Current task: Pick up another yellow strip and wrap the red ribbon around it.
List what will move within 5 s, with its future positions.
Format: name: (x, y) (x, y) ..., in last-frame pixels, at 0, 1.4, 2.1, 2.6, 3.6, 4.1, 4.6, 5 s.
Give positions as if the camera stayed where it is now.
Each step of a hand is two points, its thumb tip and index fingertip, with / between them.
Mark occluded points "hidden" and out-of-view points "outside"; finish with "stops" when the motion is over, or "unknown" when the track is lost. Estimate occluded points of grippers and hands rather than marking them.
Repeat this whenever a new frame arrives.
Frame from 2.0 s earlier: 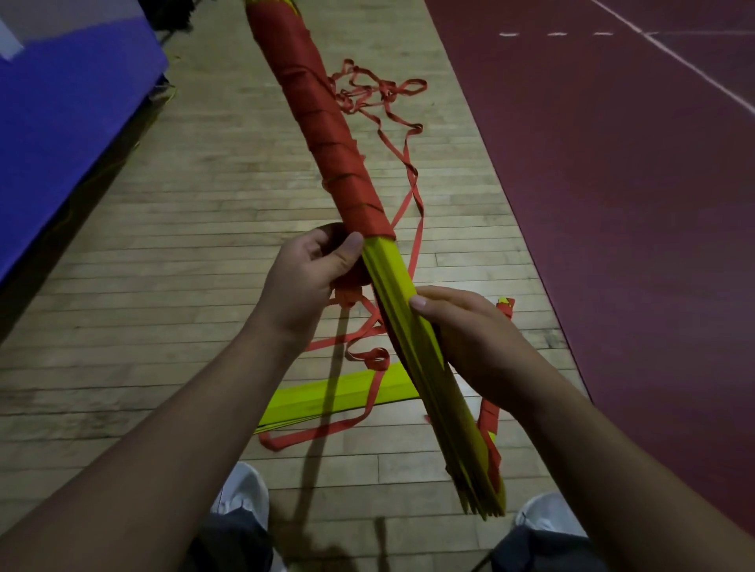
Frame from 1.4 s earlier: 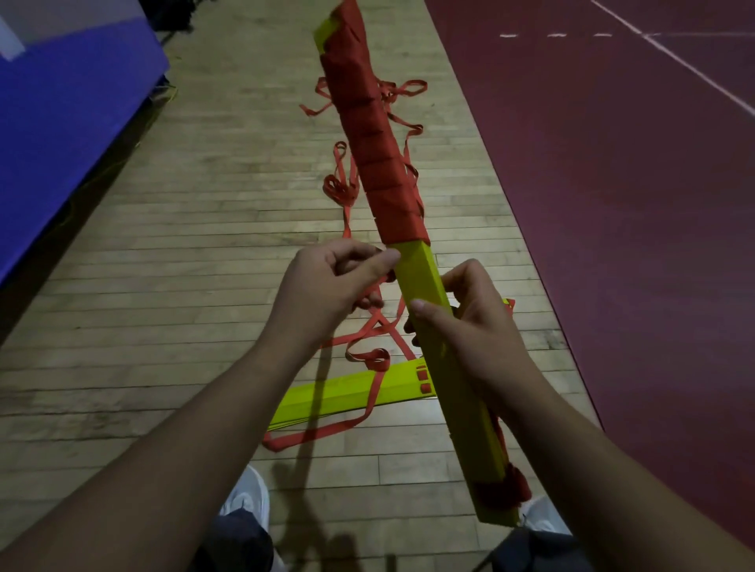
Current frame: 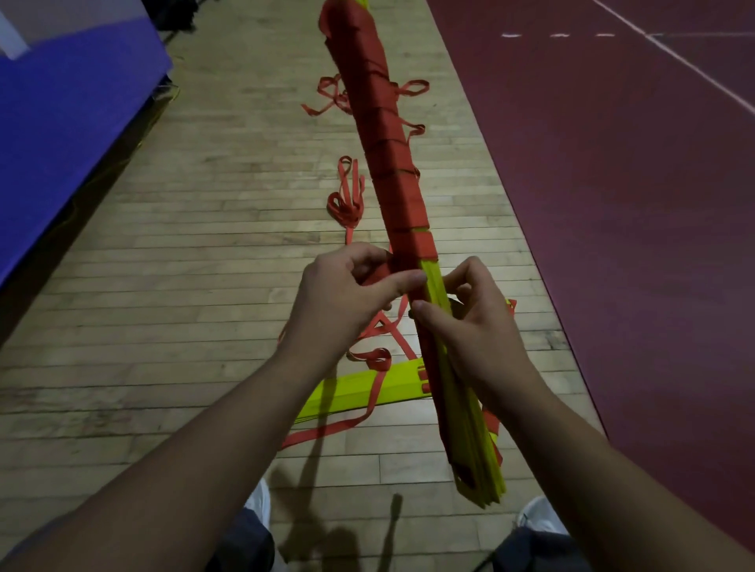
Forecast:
bundle of yellow strips: (414, 254) (423, 250) (388, 234) (417, 232) (397, 230) (406, 227) (383, 226) (395, 225)
red ribbon: (377, 271) (383, 271) (362, 252) (388, 263) (364, 250) (372, 259) (359, 250) (369, 252)
left hand: (424, 275)/(404, 266) (420, 272)/(408, 267) (376, 255)/(387, 236) (382, 259)/(386, 269) (384, 254)/(390, 238) (418, 264)/(392, 239) (379, 255)/(382, 244) (377, 251)/(389, 246)
right hand: (415, 301)/(441, 295) (417, 292)/(440, 291) (420, 298)/(401, 299) (429, 298)/(440, 287) (395, 323)/(396, 299) (402, 306)/(416, 298) (417, 302)/(415, 287) (409, 314)/(398, 304)

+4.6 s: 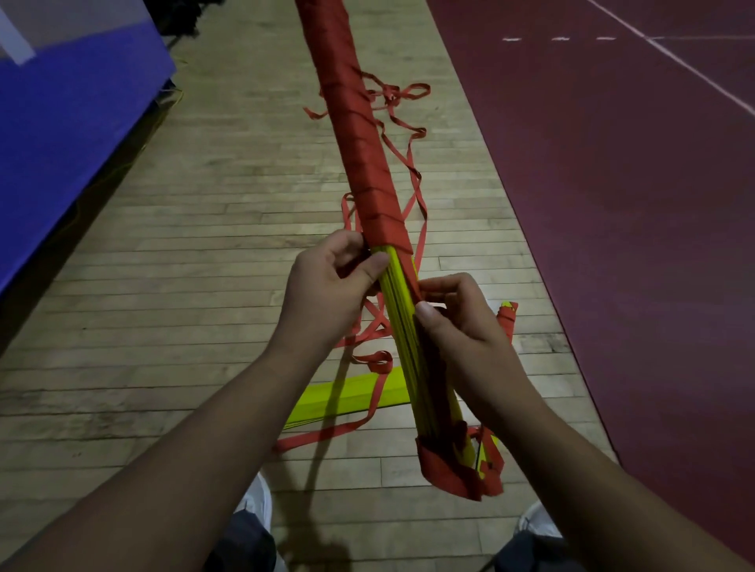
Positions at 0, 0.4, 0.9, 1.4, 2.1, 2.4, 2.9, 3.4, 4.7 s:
bundle of yellow strips: (385, 230) (396, 229) (400, 225) (392, 240) (401, 239) (390, 235) (407, 235) (419, 227) (404, 227)
red ribbon: (361, 254) (371, 256) (369, 263) (367, 255) (377, 281) (364, 271) (372, 292) (394, 293) (381, 298)
left hand: (381, 258)/(384, 248) (379, 255)/(390, 250) (416, 256)/(378, 230) (381, 257)/(385, 241) (424, 274)/(392, 268) (405, 262)/(388, 256) (404, 265)/(407, 259) (413, 267)/(408, 275) (407, 263)/(400, 271)
right hand: (418, 306)/(416, 291) (410, 317)/(399, 307) (405, 325)/(425, 306) (408, 309)/(388, 311) (408, 318)/(426, 313) (390, 323)/(412, 315) (423, 307)/(400, 315) (432, 302)/(456, 298) (419, 318)/(441, 312)

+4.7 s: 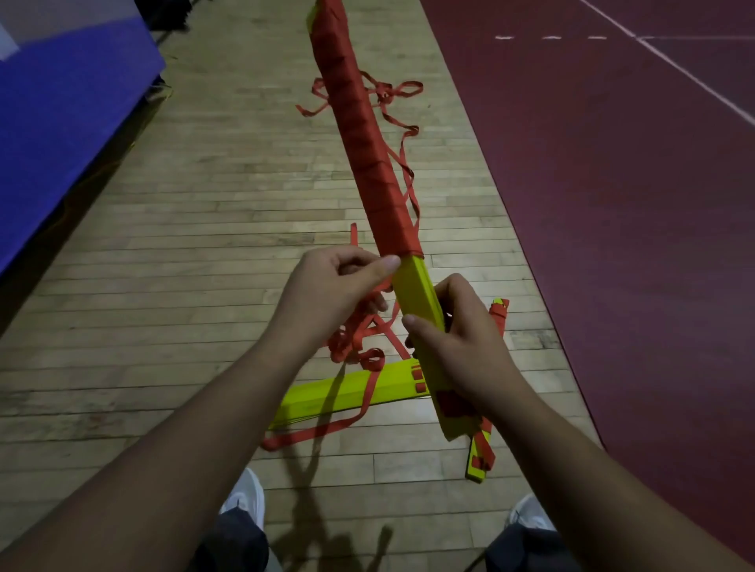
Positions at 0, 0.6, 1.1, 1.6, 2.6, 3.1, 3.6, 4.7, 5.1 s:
bundle of yellow strips: (390, 224) (369, 221) (386, 214) (361, 219) (380, 251) (439, 305) (465, 286) (466, 263) (470, 256)
red ribbon: (368, 295) (351, 304) (358, 297) (358, 315) (353, 335) (390, 368) (397, 362) (411, 357) (402, 356)
left hand: (394, 260)/(387, 268) (380, 257)/(381, 252) (373, 259)/(373, 270) (395, 267)/(381, 262) (387, 291)/(388, 292) (435, 345)/(438, 337) (403, 368)/(400, 382) (453, 397)/(416, 360) (431, 385)/(436, 362)
right hand: (406, 315)/(427, 308) (390, 309)/(379, 320) (406, 311)/(415, 300) (373, 341)/(391, 299) (404, 336)/(400, 322) (455, 269)/(418, 289) (443, 286)/(445, 283) (436, 270)/(453, 268) (479, 250)/(453, 258)

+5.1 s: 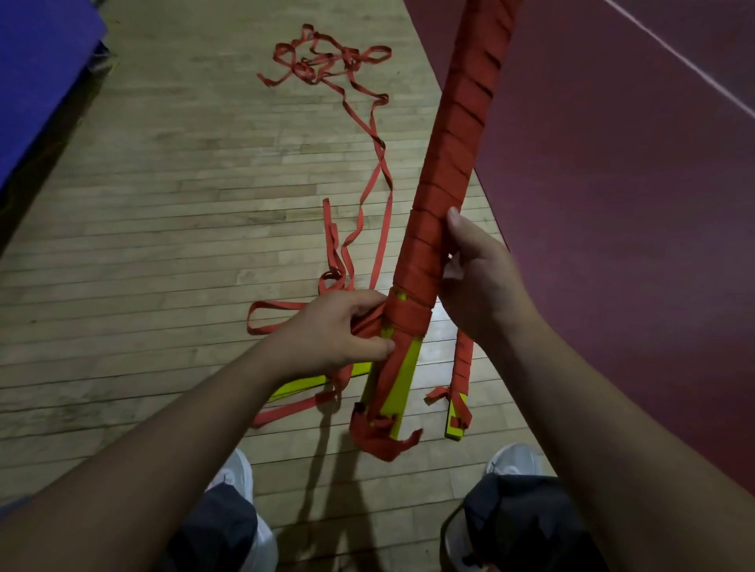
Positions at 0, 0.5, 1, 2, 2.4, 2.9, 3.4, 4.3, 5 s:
bundle of yellow strips: (432, 218) (433, 214) (430, 230) (438, 215) (452, 211) (436, 212) (432, 213) (433, 209) (451, 202)
red ribbon: (370, 321) (371, 332) (368, 336) (368, 341) (373, 328) (369, 322) (371, 337) (370, 321) (368, 339)
left hand: (399, 346)/(404, 325) (345, 336)/(369, 345) (407, 358)/(387, 345) (334, 344)/(367, 356) (410, 368)/(385, 339) (396, 342)/(399, 328) (408, 348)/(386, 357) (410, 340)/(415, 314) (368, 353)/(372, 344)
right hand: (440, 212)/(416, 222) (445, 204)/(428, 216) (407, 237)/(420, 231) (448, 207)/(427, 214) (423, 222)/(433, 222) (457, 208)/(404, 221) (447, 205)/(412, 215) (457, 195)/(425, 209) (451, 203)/(434, 208)

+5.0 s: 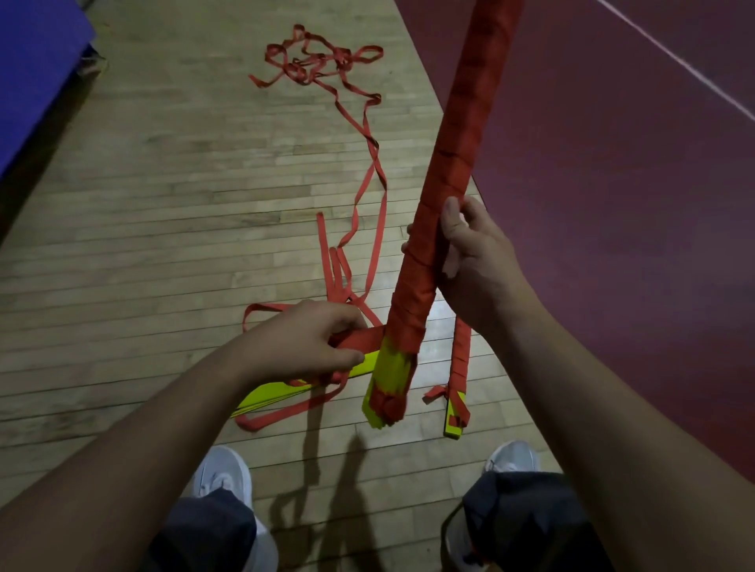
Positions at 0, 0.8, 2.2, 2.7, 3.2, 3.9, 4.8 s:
bundle of yellow strips: (442, 200) (431, 204) (430, 199) (432, 198) (425, 200) (426, 195) (422, 193)
left hand: (363, 354)/(366, 345) (402, 353)/(397, 339) (400, 360)/(376, 366) (421, 373)/(392, 338) (389, 357)/(403, 329) (383, 389)/(387, 364) (364, 329)/(368, 335)
right hand: (442, 202)/(426, 207) (455, 190)/(393, 210) (446, 194)/(402, 215) (410, 215)/(418, 220) (436, 198)/(404, 198) (437, 205)/(401, 217) (412, 221)/(400, 217)

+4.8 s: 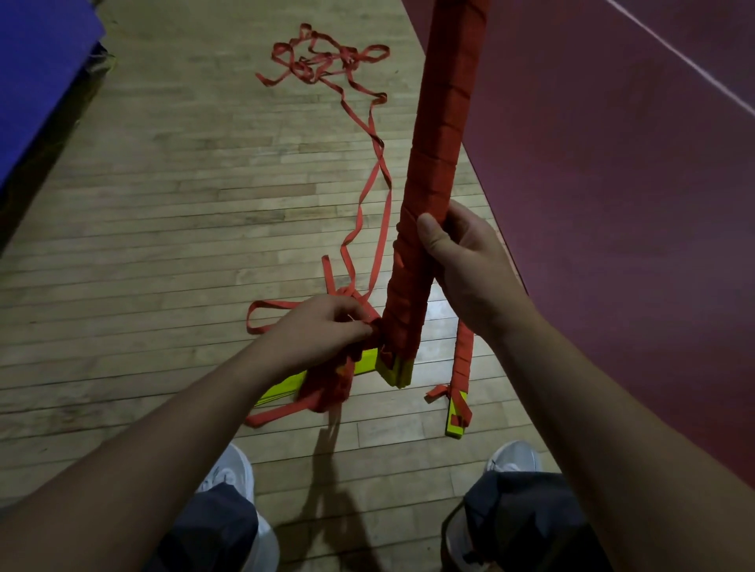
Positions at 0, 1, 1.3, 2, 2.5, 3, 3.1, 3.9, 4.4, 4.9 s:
bundle of yellow strips: (429, 191) (436, 203) (434, 197) (433, 195) (447, 189) (432, 195) (433, 195) (433, 203) (425, 210) (437, 204)
red ribbon: (360, 342) (366, 342) (373, 348) (375, 336) (359, 330) (358, 343) (361, 346) (380, 340) (370, 341) (373, 340)
left hand: (369, 326)/(373, 332) (409, 360)/(409, 342) (377, 329)/(382, 335) (412, 353)/(392, 324) (384, 348)/(389, 300) (377, 368)/(393, 328) (379, 374)/(394, 331) (421, 373)/(396, 328) (404, 362)/(409, 335) (370, 343)/(373, 333)
right hand: (419, 219)/(406, 214) (459, 190)/(401, 208) (443, 200)/(415, 219) (424, 204)/(423, 214) (429, 221)/(425, 201) (418, 230)/(419, 211) (418, 231)/(418, 213) (400, 236)/(429, 227) (434, 207)/(400, 213) (421, 225)/(428, 213)

